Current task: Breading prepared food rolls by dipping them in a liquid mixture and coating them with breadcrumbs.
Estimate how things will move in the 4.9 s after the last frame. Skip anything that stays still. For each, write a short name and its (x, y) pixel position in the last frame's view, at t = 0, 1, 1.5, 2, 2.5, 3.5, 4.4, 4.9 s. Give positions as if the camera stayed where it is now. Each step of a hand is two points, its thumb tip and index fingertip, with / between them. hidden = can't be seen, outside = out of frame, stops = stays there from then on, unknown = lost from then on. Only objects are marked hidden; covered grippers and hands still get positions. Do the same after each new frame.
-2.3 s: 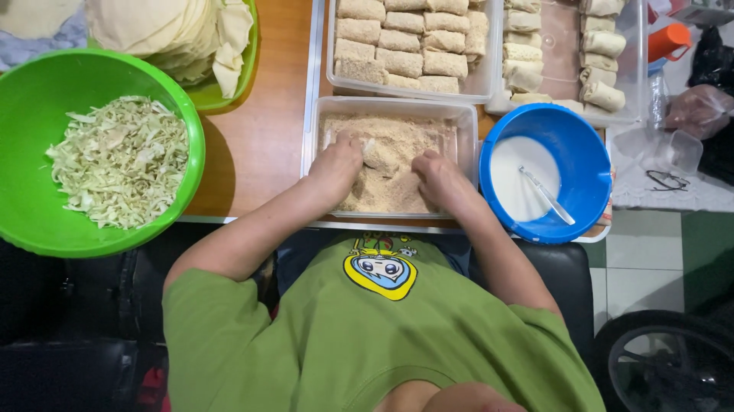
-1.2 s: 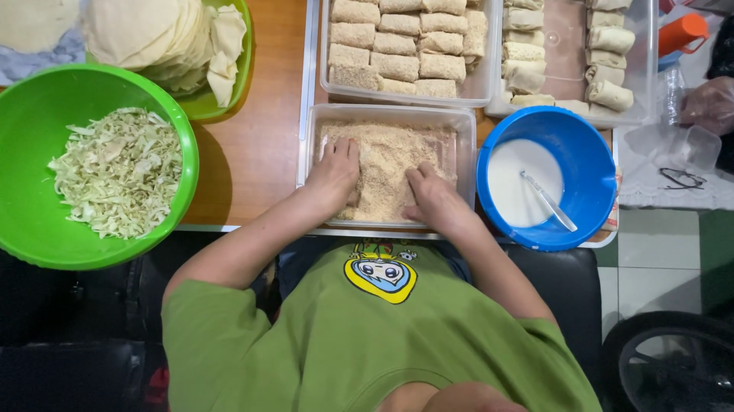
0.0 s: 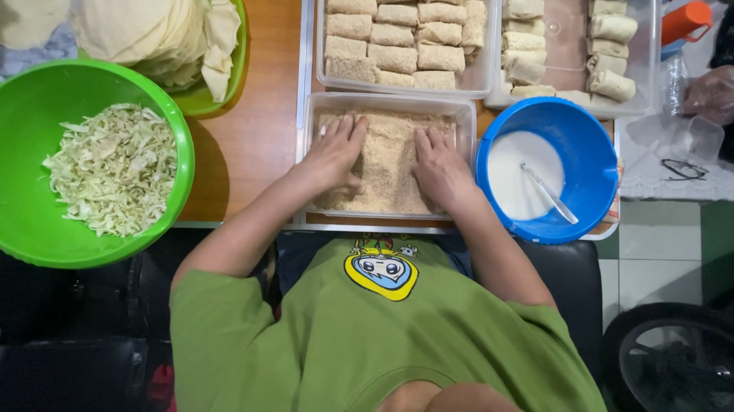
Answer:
breaded food roll: (385, 154) (370, 168) (379, 168) (369, 159) (370, 158) (390, 157) stops
left hand: (359, 188)/(363, 113) (361, 165)/(371, 137) (352, 197)/(351, 135) (354, 151)/(361, 118) (354, 173)/(367, 129) (346, 173)/(356, 155) (369, 174)/(377, 153) (375, 166)/(370, 159)
right hand: (413, 168)/(419, 130) (377, 184)/(370, 160) (388, 206)/(396, 185) (372, 176)/(367, 155) (381, 184)/(367, 147) (410, 197)/(416, 170) (390, 189)/(389, 154) (397, 169)/(405, 142)

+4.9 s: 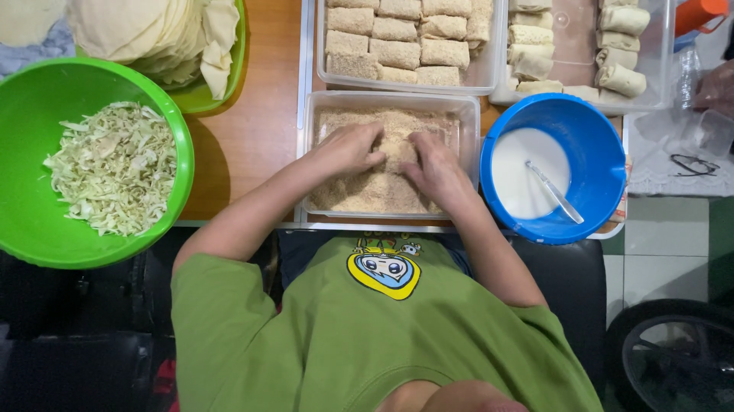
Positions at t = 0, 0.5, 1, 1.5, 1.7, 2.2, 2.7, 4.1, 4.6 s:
breaded food roll: (392, 150) (392, 154) (382, 156) (389, 156) (395, 157) (394, 156) (395, 153) (391, 142) (396, 136)
left hand: (380, 160)/(375, 153) (363, 201)/(360, 158) (368, 165)/(372, 151) (374, 173)/(381, 145) (366, 184)/(369, 147) (356, 177)/(361, 164) (381, 172)/(386, 153) (376, 158)/(381, 142) (379, 172)/(383, 144)
right hand: (402, 165)/(411, 137) (396, 204)/(405, 181) (392, 173)/(386, 154) (399, 185)/(396, 150) (411, 193)/(423, 149) (415, 177)/(421, 165) (401, 187)/(399, 154) (398, 172)/(396, 143) (396, 178)/(401, 143)

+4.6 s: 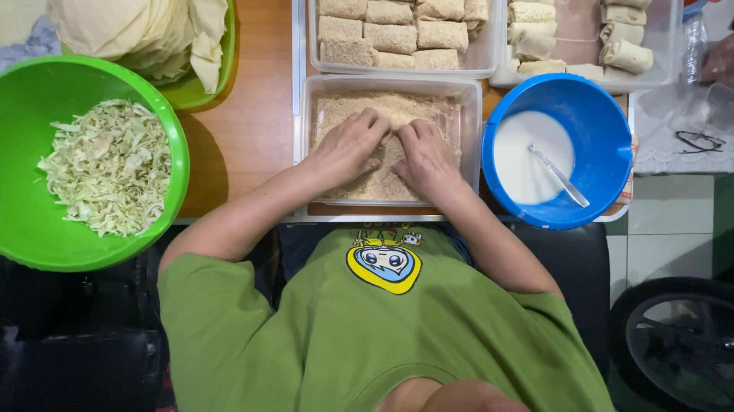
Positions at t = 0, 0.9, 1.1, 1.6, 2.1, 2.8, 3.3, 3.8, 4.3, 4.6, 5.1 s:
breaded food roll: (393, 124) (387, 113) (401, 122) (386, 143) (392, 132) (390, 140) (389, 141) (388, 137) (387, 135) (388, 125) (399, 99)
left hand: (377, 163)/(380, 133) (386, 128)/(388, 101) (391, 147)/(396, 123) (369, 157)/(379, 135) (370, 158)/(387, 113) (375, 153)/(376, 141) (345, 160)/(354, 149) (374, 150)/(380, 131) (365, 179)/(350, 143) (354, 159)/(362, 126) (370, 101)/(384, 88)
right hand: (395, 168)/(399, 132) (388, 124)/(390, 104) (406, 136)/(403, 121) (401, 172)/(391, 149) (390, 174)/(399, 137) (418, 166)/(421, 141) (414, 173)/(418, 163) (395, 165)/(395, 143) (403, 196)/(407, 163) (381, 180)/(374, 149) (418, 98)/(408, 79)

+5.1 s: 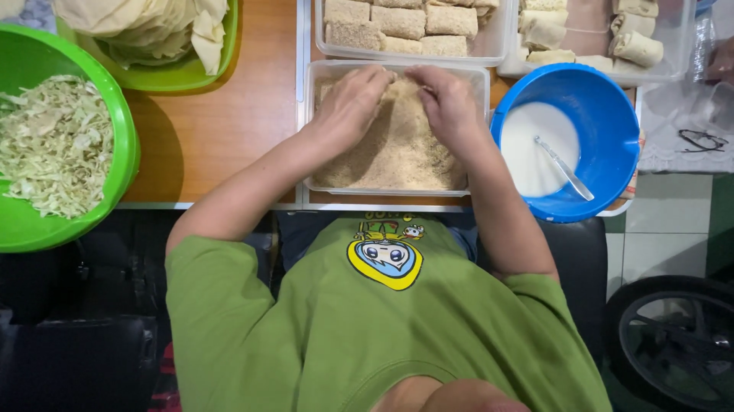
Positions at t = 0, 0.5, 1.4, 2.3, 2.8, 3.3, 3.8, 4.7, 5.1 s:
breaded food roll: (400, 92) (392, 122) (382, 128) (398, 130) (396, 140) (386, 131) (397, 122) (391, 142) (392, 142)
left hand: (370, 93)/(384, 80) (389, 135)/(390, 103) (354, 162)/(352, 139) (380, 142)/(393, 118) (382, 155)/(388, 128) (361, 181)/(353, 134) (383, 141)/(388, 116) (369, 161)/(376, 136) (372, 155)/(365, 146)
right hand: (420, 91)/(410, 72) (398, 151)/(394, 109) (376, 172)/(376, 145) (401, 160)/(408, 130) (402, 163)/(405, 138) (393, 190)/(399, 164) (402, 145)/(403, 121) (392, 174)/(396, 142) (403, 173)/(420, 152)

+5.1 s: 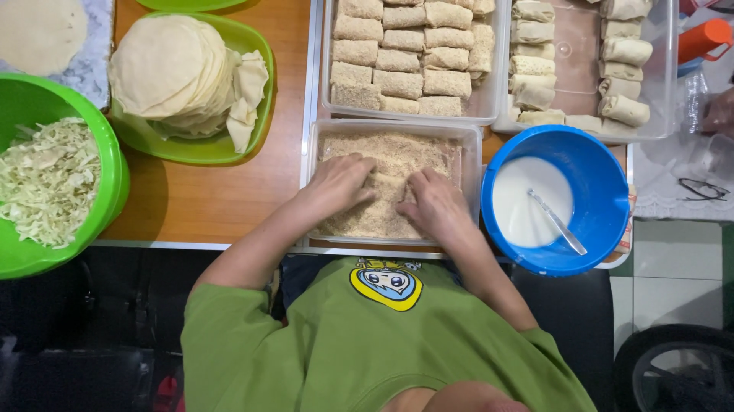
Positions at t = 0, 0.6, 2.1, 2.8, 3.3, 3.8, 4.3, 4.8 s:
breaded food roll: (389, 183) (373, 191) (382, 184) (396, 191) (401, 190) (382, 184) (380, 188) (375, 178)
left hand: (370, 195)/(364, 187) (355, 210)/(352, 201) (371, 193)/(369, 183) (382, 208)/(383, 176) (395, 200)/(397, 180) (381, 195)/(382, 181) (378, 193)/(381, 181) (378, 185)/(373, 173)
right hand: (399, 212)/(415, 192) (375, 222)/(373, 201) (385, 211)/(388, 183) (398, 208)/(401, 189) (400, 206)/(404, 184) (426, 192)/(429, 169) (419, 197)/(426, 195) (416, 200)/(422, 194)

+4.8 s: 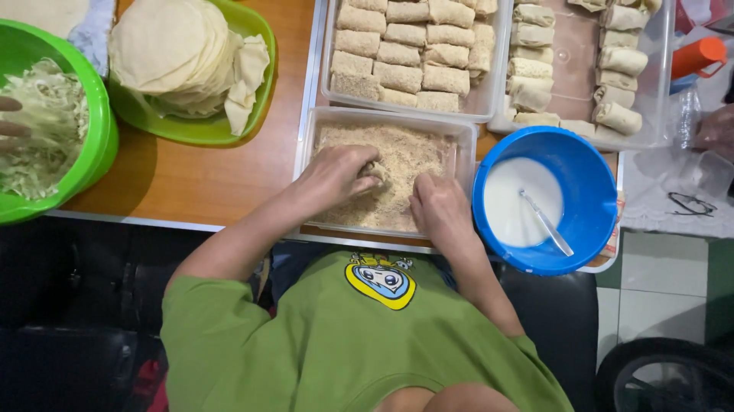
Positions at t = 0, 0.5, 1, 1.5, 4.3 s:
breaded food roll: (373, 173) (365, 51) (364, 50) (362, 55) hidden
metal fork: (546, 223) (546, 223) (546, 223) (546, 223) (530, 234)
left hand: (376, 180)/(371, 167) (372, 61)/(362, 54) (369, 47)/(354, 23) (352, 48)/(349, 34) (558, 92)/(557, 81)
right hand: (412, 196)/(419, 191) (407, 199)/(406, 179) (404, 202)/(404, 183) (406, 206)/(406, 190) (553, 247)/(537, 238)

